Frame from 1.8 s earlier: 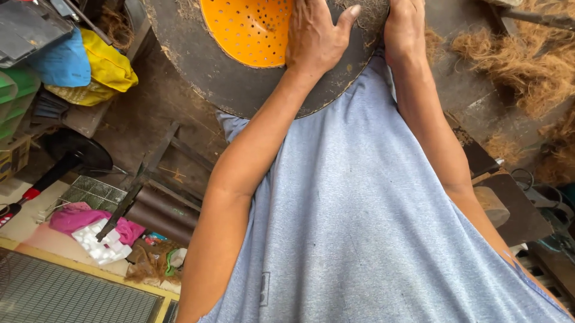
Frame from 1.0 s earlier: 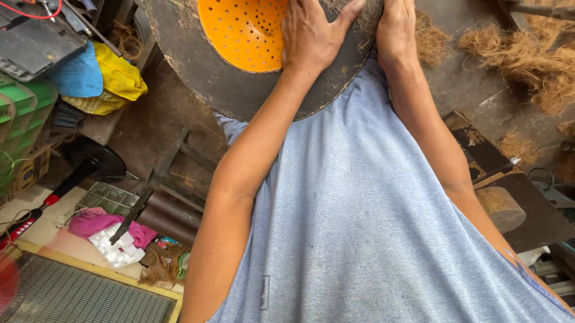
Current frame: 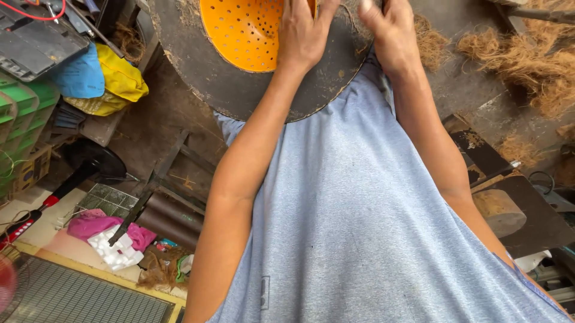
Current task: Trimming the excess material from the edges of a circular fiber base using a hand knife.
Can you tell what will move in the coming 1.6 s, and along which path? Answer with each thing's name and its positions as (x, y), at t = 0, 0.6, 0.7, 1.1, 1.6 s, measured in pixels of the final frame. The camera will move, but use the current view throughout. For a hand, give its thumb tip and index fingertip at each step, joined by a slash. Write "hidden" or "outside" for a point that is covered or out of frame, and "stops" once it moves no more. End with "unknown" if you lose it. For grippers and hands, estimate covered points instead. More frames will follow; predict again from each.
left hand: outside (345, 4)/outside outside outside outside
right hand: (361, 0)/outside (362, 22)/outside (362, 22)/outside (365, 17)/outside (364, 15)/outside

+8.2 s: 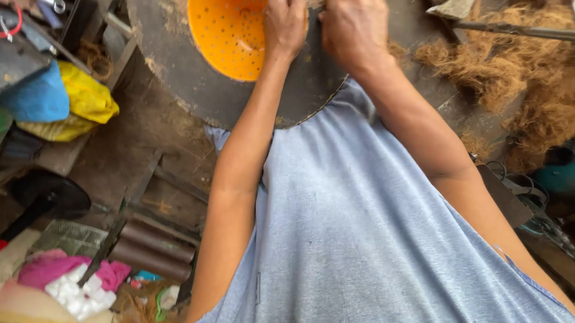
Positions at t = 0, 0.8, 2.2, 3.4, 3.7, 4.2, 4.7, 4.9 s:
dark round disc with orange perforated bowl center: (241, 25) (251, 16) (249, 9) (248, 12) (248, 17) (249, 19) (255, 13) (252, 18)
left hand: outside/(294, 6) outside (351, 84)/(351, 29) (328, 40)/(330, 11) (341, 63)/outside (352, 46)/outside (342, 61)/outside (355, 49)/outside
right hand: (325, 13)/(336, 12) outside/(328, 1) outside/(369, 12) (346, 47)/(359, 9) (373, 20)/(361, 24) (379, 0)/(372, 35) (385, 1)/(362, 30) outside/(368, 29)

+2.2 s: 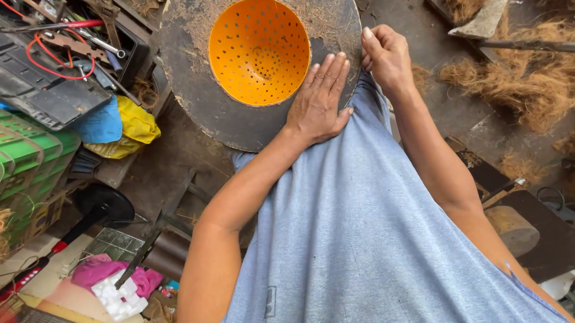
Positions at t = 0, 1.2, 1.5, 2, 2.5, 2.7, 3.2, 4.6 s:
left hand: (353, 111)/(349, 63) (328, 73)/(328, 50) (344, 92)/(327, 38) (353, 78)/(328, 33) (344, 90)/(332, 33) (358, 80)/(328, 30) (341, 111)/(337, 40) (356, 56)/(328, 28)
right hand: (363, 32)/(365, 48) (345, 79)/(355, 46) (367, 55)/(358, 59) (370, 39)/(367, 68) (375, 40)/(359, 64) (377, 36)/(364, 63) (383, 44)/(348, 64) (373, 38)/(361, 60)

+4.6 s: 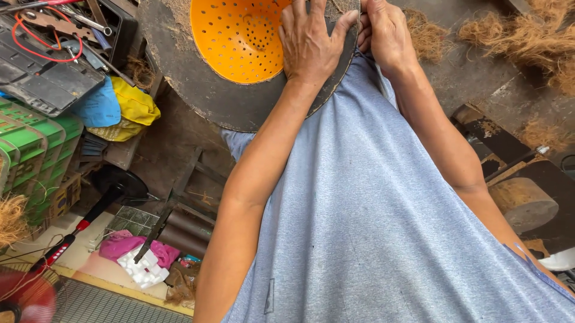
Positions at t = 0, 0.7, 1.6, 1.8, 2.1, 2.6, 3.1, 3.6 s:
left hand: (354, 17)/outside (352, 19)/outside (341, 9)/outside (337, 2)/outside (332, 24)/outside (323, 4)/outside (326, 9)/outside outside
right hand: outside/(361, 22) outside/(363, 29) outside/(360, 29) outside/(357, 24) outside/(353, 28) outside/(357, 26) outside/(357, 29) (346, 18)/(357, 29)

